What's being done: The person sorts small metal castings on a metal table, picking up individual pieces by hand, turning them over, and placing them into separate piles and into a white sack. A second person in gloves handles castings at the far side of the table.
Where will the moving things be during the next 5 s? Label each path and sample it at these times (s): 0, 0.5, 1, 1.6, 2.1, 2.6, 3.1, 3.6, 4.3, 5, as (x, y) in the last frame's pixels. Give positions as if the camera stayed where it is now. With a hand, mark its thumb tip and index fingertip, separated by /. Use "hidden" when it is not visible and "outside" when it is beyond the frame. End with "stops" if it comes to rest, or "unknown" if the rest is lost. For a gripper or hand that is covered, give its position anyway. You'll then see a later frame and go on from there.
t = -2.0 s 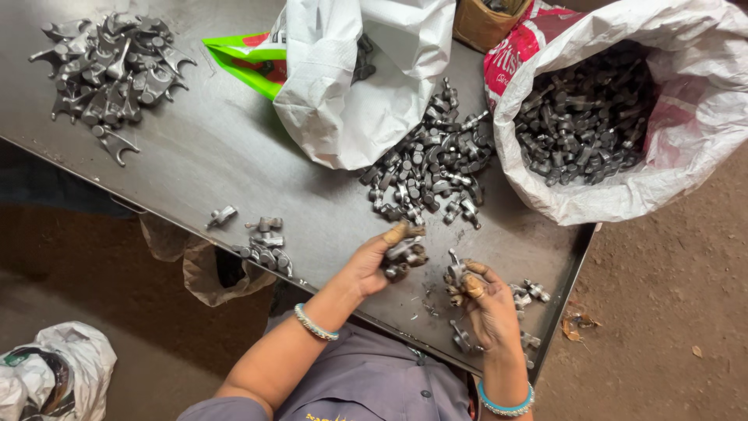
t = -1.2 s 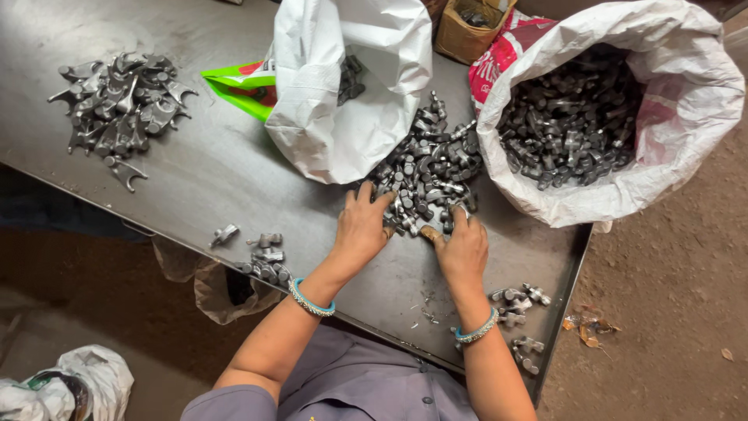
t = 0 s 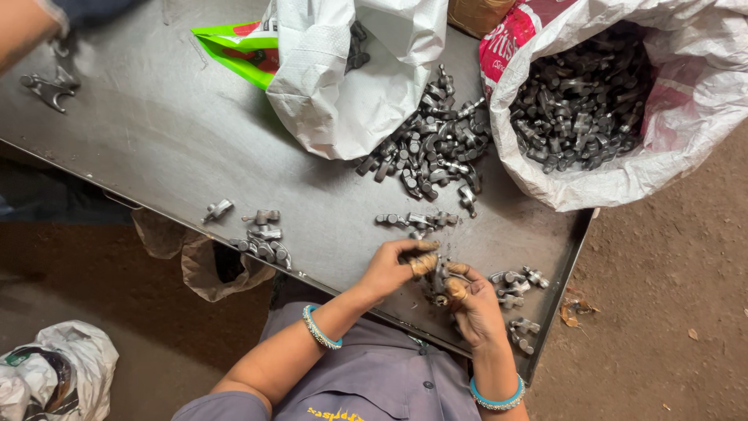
small metal casting: (445, 219) (454, 220) (443, 256) (434, 265) hidden hidden hidden hidden hidden hidden
handful of small metal castings: hidden hidden hidden hidden (373, 221) (382, 222) (377, 218) (410, 246) (381, 240) (413, 264)
small metal casting: hidden hidden hidden hidden (420, 240) (420, 240) (419, 233) (451, 256) hidden hidden
small metal casting: hidden hidden hidden hidden hidden hidden hidden hidden (437, 233) (448, 251)
left hand: (430, 262)/(436, 248) (366, 145)/(363, 132) (415, 250)/(414, 222) (423, 250)/(421, 242) (363, 201)/(368, 199) (397, 226)/(395, 207) (394, 219)/(387, 200) (427, 232)/(427, 232) (396, 225)/(399, 218) (428, 237)/(434, 248)
right hand: (449, 282)/(448, 266) (453, 229)/(458, 209) (453, 267)/(456, 255) (451, 266)/(441, 260) (446, 245)/(421, 222) (445, 247)/(457, 231) (421, 246)/(427, 223) (462, 264)/(462, 253) (421, 236)/(427, 224) (462, 248)/(457, 240)

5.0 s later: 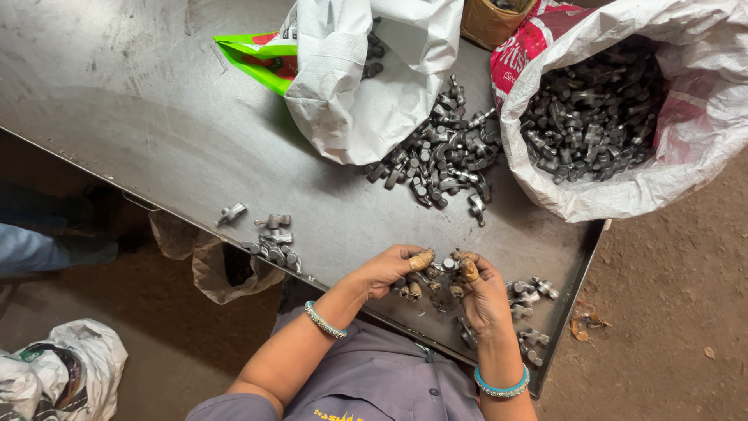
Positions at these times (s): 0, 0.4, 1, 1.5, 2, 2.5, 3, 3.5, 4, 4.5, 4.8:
handful of small metal castings: (415, 281) (405, 249) (404, 216) (408, 269) (416, 282) (408, 231) (417, 259) (413, 276) (410, 266) (385, 249) (402, 263)
small metal casting: (451, 268) (445, 237) hidden hidden hidden hidden hidden hidden hidden hidden hidden
small metal casting: hidden hidden (436, 224) (457, 267) (439, 271) hidden hidden hidden hidden hidden hidden
small metal casting: hidden hidden hidden hidden hidden (452, 210) (475, 281) (473, 279) (446, 201) hidden hidden
small metal casting: hidden hidden hidden hidden hidden hidden hidden hidden hidden (444, 265) (455, 278)
left hand: (430, 253)/(437, 265) (418, 221)/(423, 229) (418, 219)/(413, 183) (429, 270)/(432, 258) (424, 247)/(441, 260) (419, 210)/(423, 192) (441, 249)/(442, 226) (435, 268)/(443, 246) (424, 249)/(431, 247) (393, 227)/(401, 226) (410, 243)/(420, 243)
right hand: (465, 265)/(460, 257) (434, 242)/(441, 227) (428, 231)/(438, 218) (471, 276)/(482, 254) (459, 261)/(453, 259) (431, 225)/(448, 208) (491, 289)/(486, 273) (486, 283)/(479, 263) (444, 208)/(446, 189) (444, 275)/(445, 252) (461, 287)/(472, 274)

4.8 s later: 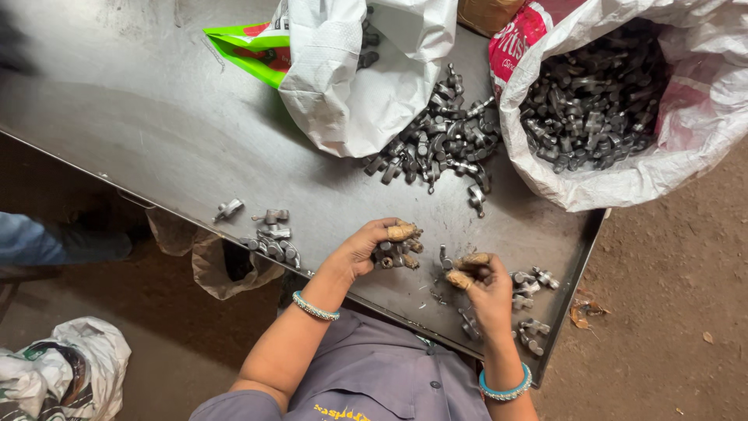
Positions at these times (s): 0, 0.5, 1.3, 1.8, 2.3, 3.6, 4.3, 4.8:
handful of small metal castings: (395, 250) (411, 266) (586, 79) hidden hidden hidden hidden hidden
small metal casting: (477, 199) (477, 199) (459, 223) (448, 237) (445, 262) hidden hidden hidden
handful of small metal castings: hidden hidden hidden hidden hidden hidden (409, 280) (383, 215)
small metal casting: hidden hidden hidden hidden hidden (438, 225) (449, 262) hidden
left hand: (403, 230)/(413, 231) (420, 238)/(431, 244) (584, 51)/(577, 63) (423, 237)/(425, 221) (425, 250)/(424, 249) (406, 232)/(401, 192) (432, 261)/(430, 265) (398, 193)/(400, 199)
right hand: (454, 273)/(465, 260) (478, 265)/(462, 255) (470, 202)/(479, 190) (447, 250)/(464, 225) (447, 267)/(455, 252) (429, 231)/(437, 214) (465, 265)/(464, 253) (431, 252)/(449, 235)

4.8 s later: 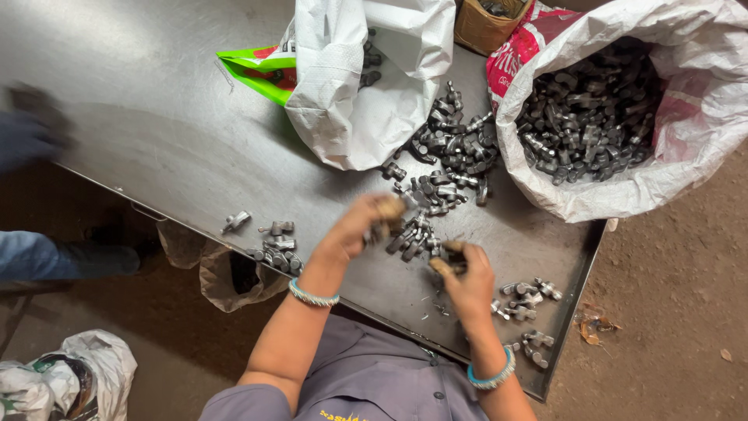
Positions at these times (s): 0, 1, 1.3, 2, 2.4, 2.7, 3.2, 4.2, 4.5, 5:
handful of small metal castings: (383, 225) (385, 218) (379, 217) (417, 256) (417, 263) (410, 257) (396, 225) (372, 196) (403, 235) (419, 270)
small metal casting: hidden hidden (424, 245) (451, 275) (450, 275) (436, 272) hidden hidden hidden hidden
left hand: (399, 203)/(401, 209) (402, 199)/(400, 200) (401, 222)/(398, 204) (416, 254)/(421, 235) (436, 270)/(434, 257) (434, 263)/(427, 257) (417, 228)/(410, 206) (387, 171)/(382, 158) (429, 235)/(429, 217) (439, 262)/(442, 259)
right hand: (433, 262)/(450, 244) (417, 266)/(441, 242) (398, 257)/(433, 231) (461, 287)/(462, 269) (449, 287)/(471, 267) (441, 283)/(464, 262) (414, 270)/(445, 251) (430, 276)/(461, 260) (446, 280)/(461, 264) (467, 277)/(456, 270)

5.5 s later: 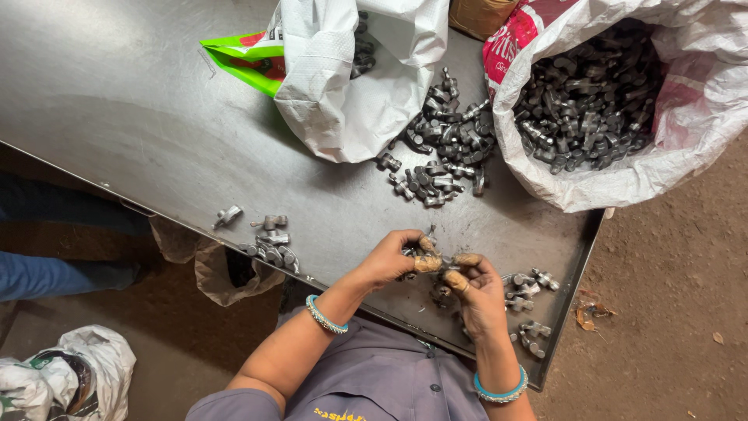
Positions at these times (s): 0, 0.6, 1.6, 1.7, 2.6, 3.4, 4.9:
handful of small metal castings: (413, 257) (402, 245) hidden hidden (409, 260) (397, 257) (378, 254)
small metal casting: (445, 264) (430, 252) hidden hidden hidden hidden hidden
small metal casting: hidden (460, 269) (454, 265) (455, 266) (438, 267) hidden hidden
left hand: (434, 264)/(435, 254) (427, 253)/(425, 245) (391, 186)/(390, 166) (398, 199)/(391, 178) (430, 255)/(430, 252) (414, 253)/(415, 245) (388, 256)/(388, 231)
right hand: (454, 273)/(460, 258) (439, 270)/(451, 257) (467, 273)/(462, 255) (466, 274)/(459, 255) (444, 278)/(458, 263) (439, 270)/(458, 247) (440, 261)/(445, 235)

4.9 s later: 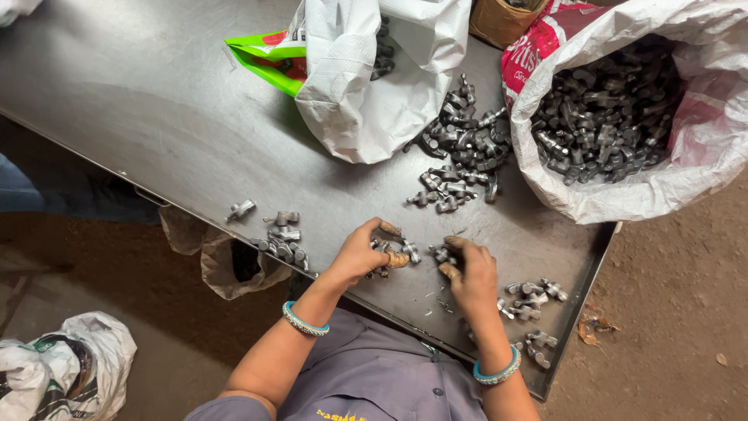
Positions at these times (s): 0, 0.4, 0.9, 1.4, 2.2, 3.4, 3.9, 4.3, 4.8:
handful of small metal castings: (383, 257) (410, 263) (411, 260) (381, 190) (420, 262) (394, 229) (418, 257) (441, 256) hidden
small metal casting: (442, 253) (459, 266) (464, 272) hidden hidden hidden hidden hidden hidden
small metal casting: hidden hidden hidden (456, 257) (449, 274) hidden hidden hidden hidden
small metal casting: hidden hidden hidden hidden hidden (445, 244) (463, 271) (472, 256) hidden
left hand: (394, 259)/(395, 235) (416, 266)/(424, 236) (427, 247)/(431, 239) (392, 166)/(394, 160) (437, 256)/(444, 247) (407, 217)/(409, 209) (433, 252)/(438, 240) (456, 242)/(458, 237) (525, 172)/(535, 160)
right hand: (445, 268)/(452, 242) (468, 281)/(475, 263) (474, 280)/(473, 264) (428, 264)/(457, 245) (464, 275)/(456, 266) (436, 260)/(451, 244) (479, 272)/(465, 260) (480, 266)/(479, 250) (569, 173)/(586, 160)

